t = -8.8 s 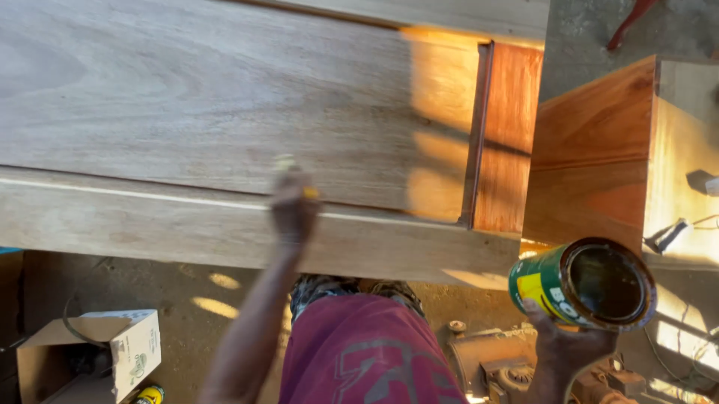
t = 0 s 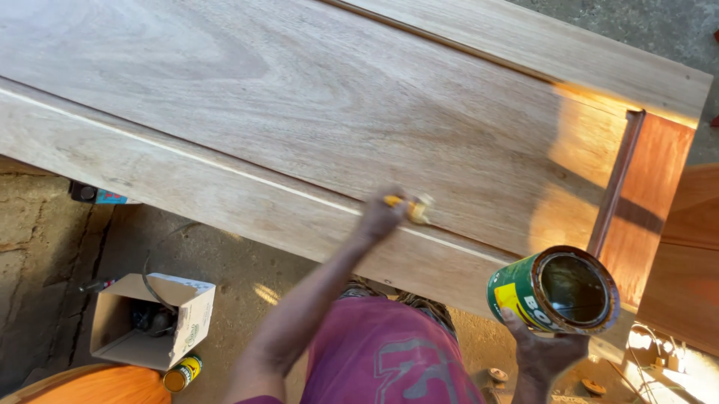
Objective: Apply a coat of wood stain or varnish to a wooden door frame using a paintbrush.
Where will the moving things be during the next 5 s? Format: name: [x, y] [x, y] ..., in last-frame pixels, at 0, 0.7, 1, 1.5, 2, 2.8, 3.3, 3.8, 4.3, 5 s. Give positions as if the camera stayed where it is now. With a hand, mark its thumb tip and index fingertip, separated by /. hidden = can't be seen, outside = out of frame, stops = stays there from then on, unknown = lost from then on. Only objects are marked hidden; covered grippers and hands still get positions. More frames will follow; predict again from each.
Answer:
yellow-handled paintbrush: [407, 206] [470, 231] [345, 187] [426, 221] [423, 223] [553, 281] [551, 275] [550, 277] [535, 277] [519, 270]
open green and yellow varnish can: [554, 292] [581, 287] [575, 274] [581, 273] [554, 277] [550, 286] [551, 287] [550, 283] [538, 278] [549, 270]
left hand: [404, 203]/[403, 203] [467, 231]/[466, 229] [355, 188]/[352, 189] [422, 224]/[421, 220] [408, 218]/[412, 215] [557, 287]/[548, 273] [553, 286]/[540, 266] [554, 287]/[544, 266] [537, 275]/[532, 274] [486, 256]/[490, 255]
right hand: [508, 309]/[560, 295] [543, 306]/[601, 285] [537, 297]/[586, 272] [543, 296]/[592, 275] [522, 299]/[576, 268] [505, 307]/[575, 269] [506, 305]/[577, 272] [509, 299]/[578, 268] [507, 295]/[584, 265] [515, 298]/[588, 260]

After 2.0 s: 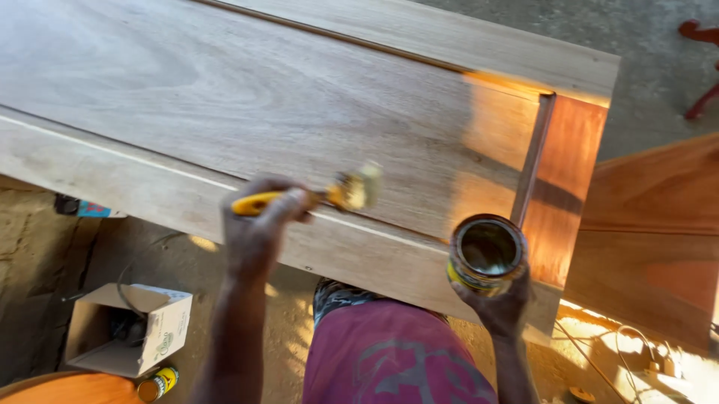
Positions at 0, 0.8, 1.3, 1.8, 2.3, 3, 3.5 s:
yellow-handled paintbrush: [315, 196] [458, 251] [458, 246] [453, 247] [416, 241] [411, 237] [432, 257]
open green and yellow varnish can: [486, 256] [469, 261] [469, 262] [468, 257] [455, 252] [465, 244] [462, 251]
left hand: [297, 192]/[303, 190] [460, 257]/[455, 244] [458, 257]/[449, 239] [457, 257]/[449, 237] [416, 238]/[415, 238] [378, 226]/[384, 225] [420, 296]/[431, 289]
right hand: [457, 281]/[508, 245] [431, 287]/[488, 241] [433, 284]/[489, 243] [435, 278]/[490, 239] [431, 274]/[491, 235] [437, 276]/[499, 231] [435, 280]/[493, 233]

